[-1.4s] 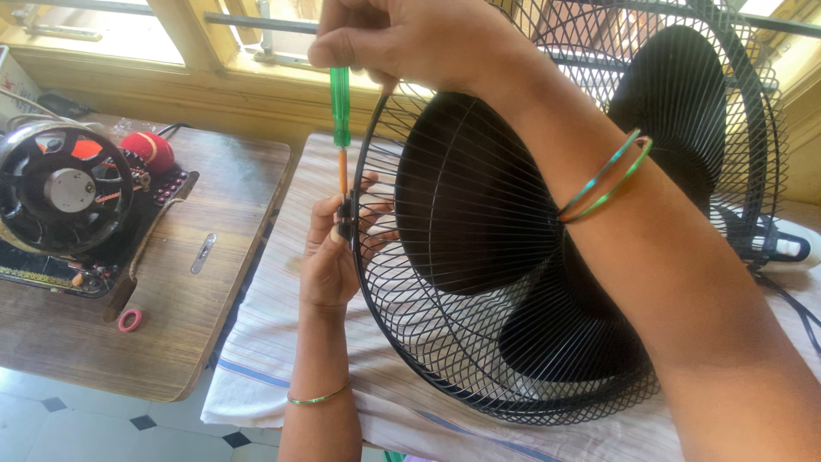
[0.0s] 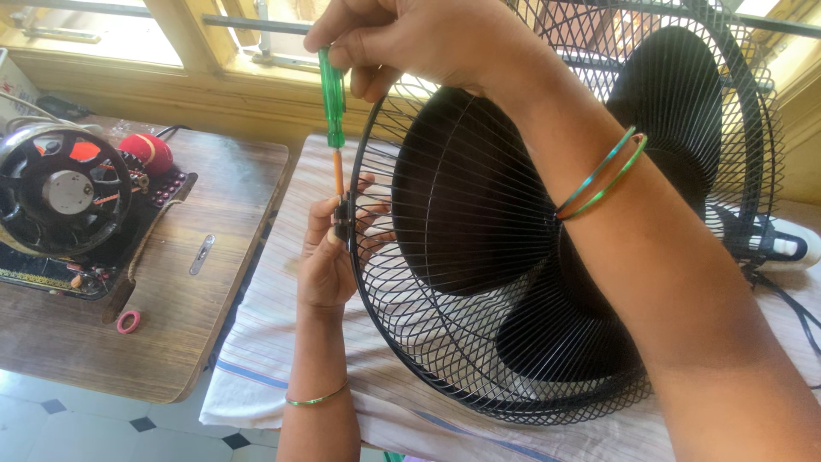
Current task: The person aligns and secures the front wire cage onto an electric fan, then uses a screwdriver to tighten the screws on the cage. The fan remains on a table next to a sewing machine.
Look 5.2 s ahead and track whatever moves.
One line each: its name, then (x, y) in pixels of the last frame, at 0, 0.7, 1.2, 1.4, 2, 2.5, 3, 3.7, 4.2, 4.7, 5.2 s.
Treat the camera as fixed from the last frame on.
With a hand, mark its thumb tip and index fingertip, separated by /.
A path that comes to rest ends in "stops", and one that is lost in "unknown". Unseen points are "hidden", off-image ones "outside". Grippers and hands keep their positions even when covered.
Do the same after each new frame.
green-handled screwdriver: (335, 128) (338, 129) (335, 130) (334, 130) (336, 128) (341, 127) (330, 130) (333, 131) (334, 129) (327, 95) (299, 83)
left hand: (336, 226)/(341, 200) (338, 228)/(343, 200) (337, 227)/(345, 197) (337, 228)/(342, 198) (338, 226)/(346, 195) (337, 225)/(344, 196) (334, 226)/(343, 195) (335, 226)/(340, 195) (315, 243)/(356, 175) (361, 266)/(371, 190) (356, 242)/(355, 189)
right hand: (332, 43)/(319, 37) (320, 61)/(325, 54) (321, 62)/(288, 37) (328, 63)/(298, 42) (308, 77)/(308, 54) (320, 73)/(322, 65) (311, 55)/(292, 46) (301, 53)/(314, 53) (316, 103)/(325, 78) (317, 60)/(329, 53) (313, 57)/(319, 46)

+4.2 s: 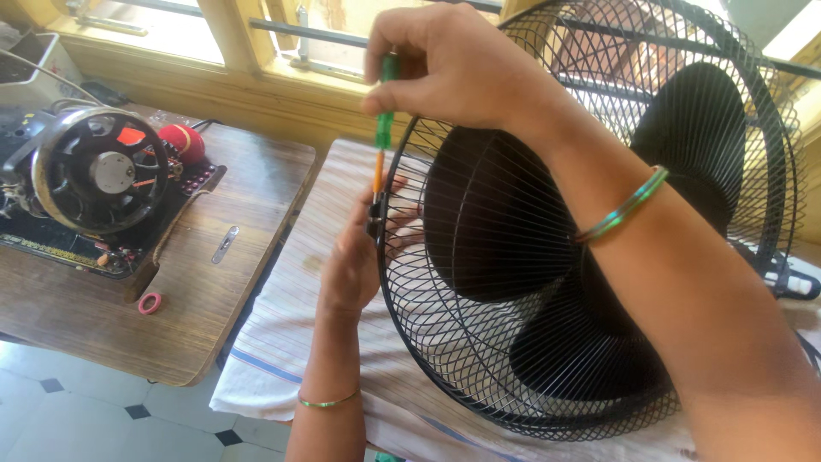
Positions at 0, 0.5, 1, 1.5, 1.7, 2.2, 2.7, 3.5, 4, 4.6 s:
green-handled screwdriver: (384, 131) (381, 98) (358, 85) (374, 112) (379, 100) (373, 129) stops
black electric fan with wire cage: (585, 227) (582, 226) (582, 221) (577, 207) (567, 196) (553, 177) (548, 174) (546, 180) (552, 183) (553, 179)
left hand: (353, 239)/(391, 177) (396, 264)/(404, 193) (390, 241)/(391, 190) (368, 235)/(379, 187) (356, 232)/(381, 187) (359, 249)/(376, 218) (361, 255)/(378, 226) (365, 248)/(382, 227) stops
right hand: (370, 105)/(380, 82) (378, 65)/(388, 59) (376, 62)/(382, 53) (386, 96)/(377, 88) (383, 73)/(371, 89) (371, 105)/(362, 122) (374, 111)/(369, 130) (364, 126)/(369, 131) (373, 136)/(368, 141) (377, 130)/(366, 134)

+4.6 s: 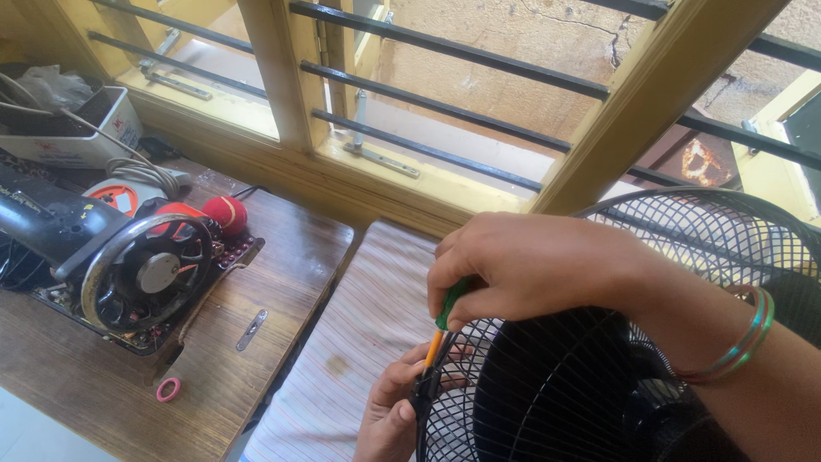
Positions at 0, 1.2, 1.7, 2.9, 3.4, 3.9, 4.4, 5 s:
left hand: (408, 400)/(428, 369) (410, 399)/(426, 370) (407, 403)/(422, 373) (403, 393)/(419, 375) (405, 396)/(419, 376) (403, 397)/(418, 380) stops
right hand: (452, 325)/(436, 316) (456, 328)/(452, 316) (460, 335)/(454, 319) (456, 330)/(445, 314) (452, 337)/(446, 321) (444, 338)/(448, 327) (460, 331)/(451, 314) (453, 340)/(459, 328)

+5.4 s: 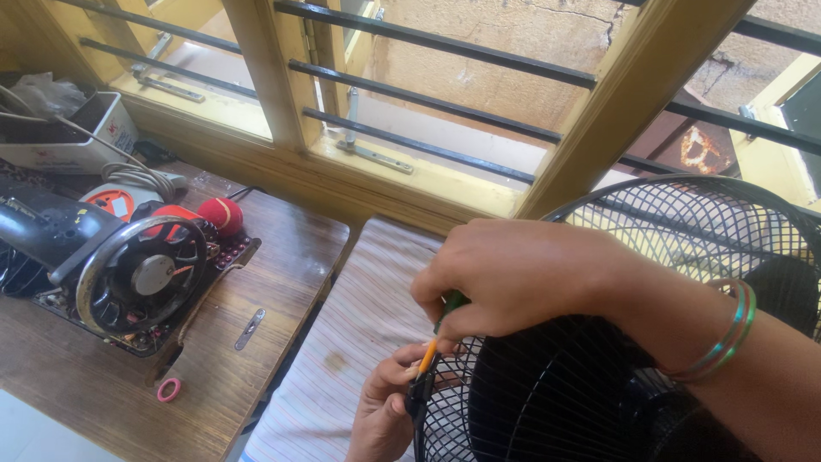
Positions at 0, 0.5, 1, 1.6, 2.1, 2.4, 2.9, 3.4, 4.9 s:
green-handled screwdriver: (444, 321) (446, 325) (445, 327) (443, 327) (433, 342) (445, 321) (441, 335) (435, 310) hidden
black electric fan with wire cage: (622, 361) (623, 361) (623, 361) (620, 363) (620, 363) (617, 362) (619, 362) (620, 361) (606, 383)
left hand: (398, 397)/(414, 379) (399, 397)/(414, 377) (399, 398)/(416, 376) (400, 395)/(417, 376) (398, 398)/(414, 376) (398, 393)/(414, 374) (399, 397)/(415, 375) (393, 393)/(426, 335) (437, 418)/(432, 331)
right hand: (433, 341)/(450, 326) (457, 339)/(451, 314) (444, 342)/(454, 315) (446, 343)/(453, 321) (436, 340)/(447, 322) (436, 352)/(451, 314) (437, 335)/(446, 321) (436, 317)/(436, 301) unknown

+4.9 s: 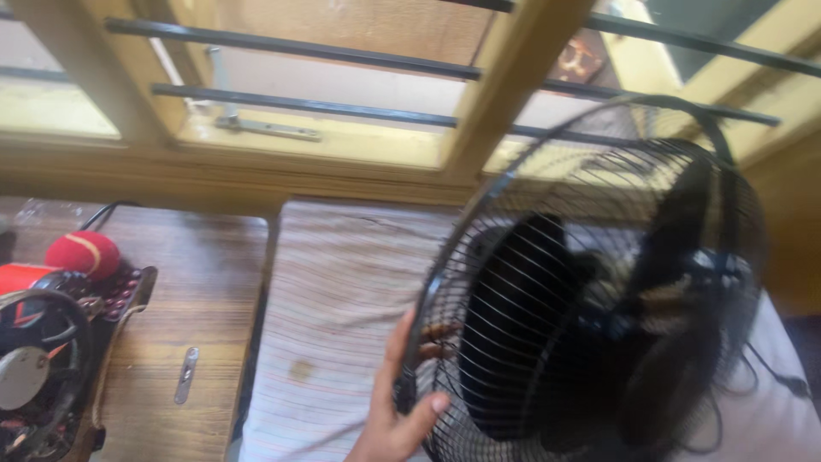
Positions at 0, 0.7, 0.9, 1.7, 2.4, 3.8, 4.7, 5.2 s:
green-handled screwdriver: hidden (766, 406) (811, 417) (782, 397) (761, 408) (433, 319) (407, 329) (420, 329)
black electric fan with wire cage: (590, 308) (600, 322) (614, 322) (610, 318) (608, 318) (598, 308) (604, 312) (605, 314)
left hand: (446, 393)/(413, 309) (452, 361)/(427, 314) (456, 368)/(435, 321) (448, 379)/(427, 328) (433, 413)/(417, 366) (421, 395)/(403, 365) stops

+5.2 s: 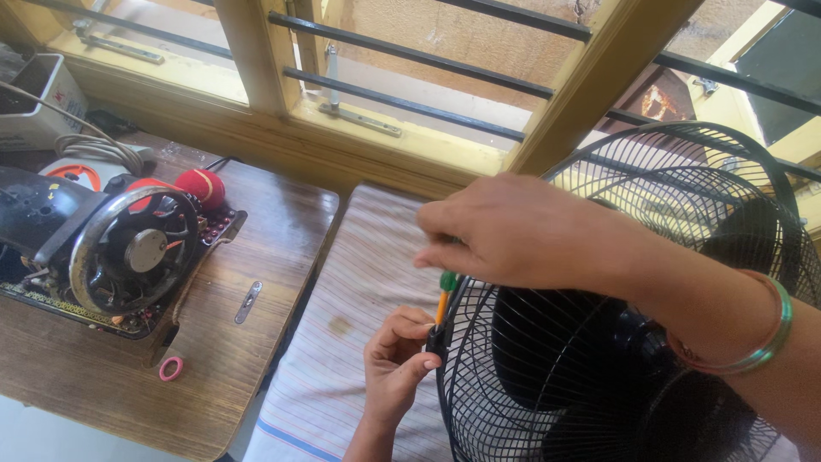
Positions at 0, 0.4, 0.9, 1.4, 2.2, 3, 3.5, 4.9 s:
green-handled screwdriver: (448, 281) (451, 279) (448, 281) (445, 271) (453, 281) (455, 276) (458, 273) (449, 300)
left hand: (440, 359)/(429, 334) (439, 356)/(428, 333) (437, 355)/(428, 331) (436, 353)/(426, 328) (434, 351)/(428, 326) (433, 355)/(428, 326) (433, 354)/(429, 327) (423, 343)/(432, 329)
right hand: (423, 260)/(464, 253) (437, 263)/(482, 243) (438, 270)/(486, 244) (420, 293)/(433, 262) (432, 267)/(467, 260) (451, 274)/(451, 267) (445, 284)/(466, 261) (428, 292)/(444, 266)

